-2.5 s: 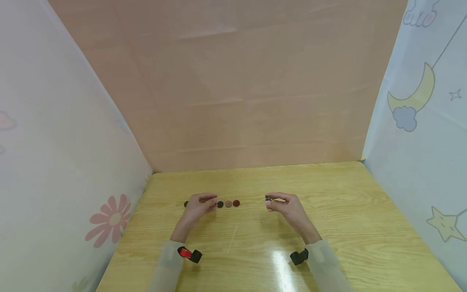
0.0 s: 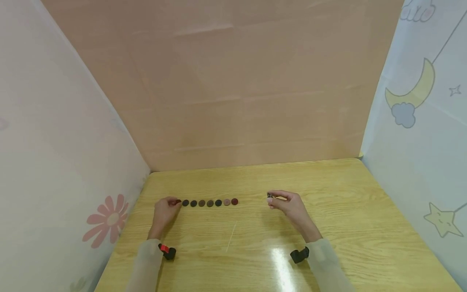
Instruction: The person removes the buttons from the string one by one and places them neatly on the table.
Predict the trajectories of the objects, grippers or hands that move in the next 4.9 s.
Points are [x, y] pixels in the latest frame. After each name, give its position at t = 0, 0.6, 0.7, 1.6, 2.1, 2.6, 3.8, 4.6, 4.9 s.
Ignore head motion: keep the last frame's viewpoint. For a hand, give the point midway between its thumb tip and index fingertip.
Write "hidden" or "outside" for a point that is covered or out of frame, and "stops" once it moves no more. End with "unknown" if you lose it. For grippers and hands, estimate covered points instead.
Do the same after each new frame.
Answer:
black button: [269, 195] [269, 195] [269, 194] [269, 194] [268, 194] [266, 194] [260, 197] stops
brown button: [271, 195] [272, 195] [272, 194] [271, 194] [271, 194] [269, 194] [263, 197] stops
left hand: [180, 204] [180, 204] [179, 204] [191, 190] [208, 187] [228, 187] [261, 195] stops

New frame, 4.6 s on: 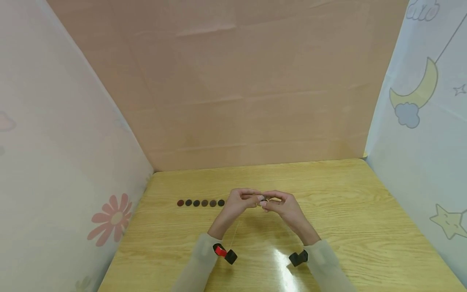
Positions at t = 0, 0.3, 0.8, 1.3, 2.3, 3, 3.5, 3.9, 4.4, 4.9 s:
black button: [263, 199] [260, 199] [256, 199] [250, 197] [235, 194] [220, 196] [208, 195] [200, 195] [189, 194] [180, 196]
brown button: [266, 199] [265, 198] [265, 197] [267, 196] [269, 195] [272, 195] stops
yellow string: [272, 200] [271, 200] [261, 198] [259, 196] [253, 195] [262, 196] [264, 196] stops
left hand: [266, 198] [264, 197] [260, 196] [254, 195] [238, 193] [222, 195] [211, 196] [201, 195] [190, 195] [180, 196]
right hand: [266, 202] [267, 202] [270, 204] [271, 203] [273, 202] [277, 203] [278, 202] stops

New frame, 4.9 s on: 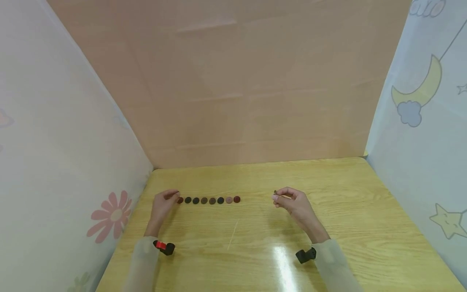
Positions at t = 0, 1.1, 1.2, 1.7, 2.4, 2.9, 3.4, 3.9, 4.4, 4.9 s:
brown button: [275, 192] [278, 191] [278, 191] [277, 191] [277, 192] [275, 191] [274, 192] [272, 192] [267, 194] [261, 196]
yellow string: [266, 195] [268, 194] [268, 194] [267, 194] [267, 195] [265, 194] [264, 194] [263, 194] [260, 195] [256, 197]
left hand: [179, 194] [173, 201] [174, 202] [175, 202] [174, 200] [174, 196] [194, 194] [214, 196] [238, 200] [255, 198]
right hand: [279, 200] [281, 198] [281, 198] [281, 198] [280, 199] [279, 198] [277, 199] [276, 199] [271, 202] [266, 203]

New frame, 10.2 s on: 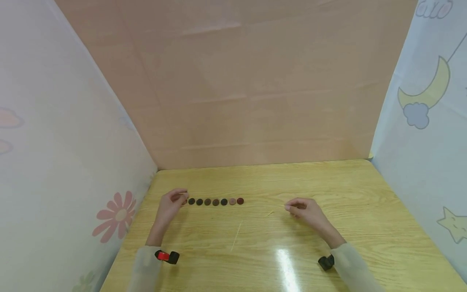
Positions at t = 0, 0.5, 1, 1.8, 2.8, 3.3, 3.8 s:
brown button: [188, 194] [178, 193] [173, 195] [168, 199] stops
yellow string: [277, 209] [278, 210] [279, 212] [280, 213] [283, 211] [286, 211] [289, 211]
left hand: [189, 194] [181, 195] [174, 197] [170, 201] stops
right hand: [290, 209] [294, 212] [297, 217] [298, 220] [304, 215] [308, 215] [311, 213]

